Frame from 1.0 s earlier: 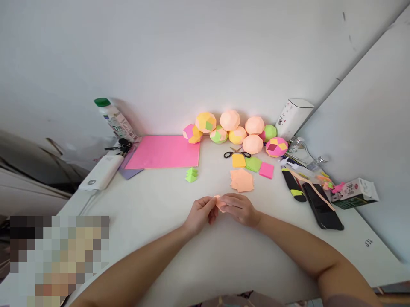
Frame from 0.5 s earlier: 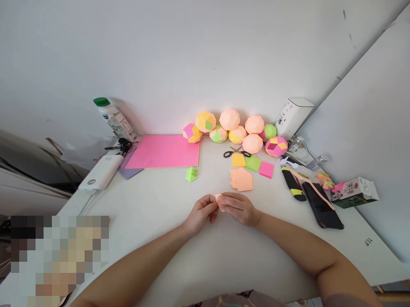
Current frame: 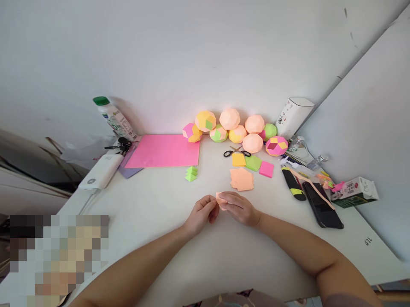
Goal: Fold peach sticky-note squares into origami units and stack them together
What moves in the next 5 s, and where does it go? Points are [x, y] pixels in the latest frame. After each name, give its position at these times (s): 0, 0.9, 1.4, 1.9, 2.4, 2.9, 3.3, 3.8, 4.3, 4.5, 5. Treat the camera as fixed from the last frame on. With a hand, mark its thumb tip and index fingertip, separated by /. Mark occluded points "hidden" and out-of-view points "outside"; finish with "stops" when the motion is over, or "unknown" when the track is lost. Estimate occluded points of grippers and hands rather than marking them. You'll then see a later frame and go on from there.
left hand: [217, 200]/[216, 208] [217, 201]/[214, 208] [217, 201]/[215, 209] [218, 200]/[216, 209] [220, 200]/[217, 212] [220, 198]/[224, 202] [220, 200]/[225, 200] [218, 207]/[226, 202] [221, 200]/[222, 205] [219, 200]/[221, 201] [220, 203]/[219, 204]
right hand: [226, 206]/[221, 198] [225, 207]/[219, 198] [226, 206]/[220, 208] [228, 206]/[222, 208] [227, 207]/[222, 210] [224, 204]/[221, 206] [223, 199]/[223, 202] [221, 200]/[223, 201] [221, 202]/[224, 202] [221, 202]/[225, 203] [223, 203]/[224, 206]

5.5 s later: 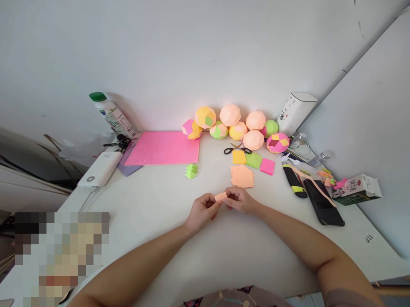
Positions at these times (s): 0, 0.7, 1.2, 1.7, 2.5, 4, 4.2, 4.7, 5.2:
left hand: [223, 200]/[216, 208] [223, 203]/[219, 208] [220, 196]/[219, 200] [217, 194]/[221, 197] [219, 196]/[223, 193] [222, 204]/[224, 194] stops

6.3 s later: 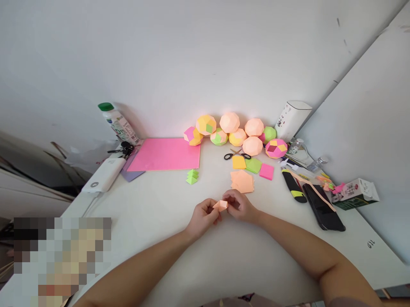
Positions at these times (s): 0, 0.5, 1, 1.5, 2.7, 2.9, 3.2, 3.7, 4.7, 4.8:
left hand: [222, 208]/[219, 212] [217, 199]/[218, 203] [217, 204]/[223, 196] [218, 208]/[222, 197] [222, 211]/[225, 200] [222, 209]/[224, 200] [221, 208]/[225, 201] [218, 208]/[223, 197] [222, 206]/[220, 210] [222, 206]/[221, 210]
right hand: [227, 206]/[224, 201] [225, 208]/[218, 209] [223, 209]/[217, 211] [223, 208]/[223, 208] [227, 211]/[222, 210] [227, 212]/[225, 211] [227, 212]/[229, 213] [227, 206]/[218, 204] [224, 206]/[225, 208] [224, 206]/[224, 207]

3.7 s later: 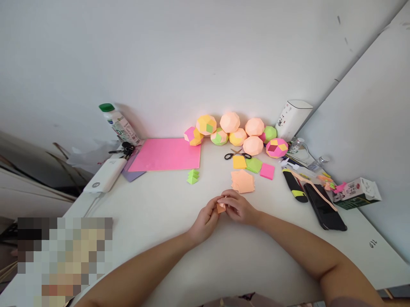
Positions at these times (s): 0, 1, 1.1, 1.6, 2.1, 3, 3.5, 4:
folded peach origami unit: [221, 207] [222, 202] [223, 202] [220, 204] [220, 203] [220, 201] [213, 197] [191, 182]
left hand: [219, 208]/[224, 197] [223, 206]/[221, 210] [223, 206]/[222, 209] [221, 203]/[216, 208] [217, 200]/[217, 201] [215, 199]/[215, 208] [238, 245]/[245, 230] [237, 245]/[246, 230]
right hand: [227, 206]/[219, 204] [225, 206]/[225, 208] [224, 206]/[225, 206] [224, 205]/[227, 205] [225, 201]/[225, 202] [225, 199]/[225, 202] [218, 195]/[219, 198] [196, 181]/[196, 184]

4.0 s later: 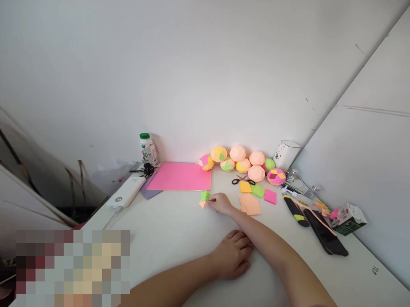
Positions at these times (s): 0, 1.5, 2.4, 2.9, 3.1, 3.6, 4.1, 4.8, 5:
peach sticky-note square: [250, 204] [247, 204] [235, 218] [236, 223] [241, 224] [235, 223] stops
left hand: [249, 267]/[257, 252] [247, 258]/[256, 248] [235, 216]/[239, 229] [238, 224]/[236, 228] [228, 215]/[229, 222] [234, 219]/[234, 225] [237, 223]/[238, 228] [238, 227]/[238, 229] [238, 227]/[238, 230]
right hand: [207, 203]/[207, 205] [254, 210]/[248, 206] [242, 227]/[236, 227] [241, 226]/[236, 220] [244, 220]/[243, 225] [241, 233]/[237, 227] [240, 225]/[241, 227] [239, 223]/[240, 229] [239, 224]/[240, 230]

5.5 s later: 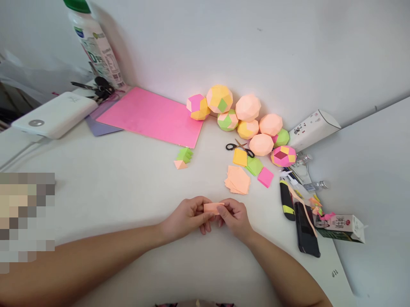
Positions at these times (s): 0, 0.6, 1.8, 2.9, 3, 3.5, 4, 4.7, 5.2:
left hand: [217, 212]/[216, 213] [216, 213]/[212, 218] [213, 220]/[208, 225] [216, 214]/[210, 226] [214, 209]/[210, 226] [217, 217]/[211, 227] [213, 222]/[207, 228] [215, 218]/[209, 223] [209, 200]/[207, 209]
right hand: [218, 207]/[217, 212] [220, 208]/[218, 213] [215, 218]/[211, 216] [220, 210]/[218, 220] [220, 210]/[219, 221] [220, 210]/[221, 221] [215, 223]/[209, 221] [215, 219]/[212, 217] [220, 210]/[217, 211]

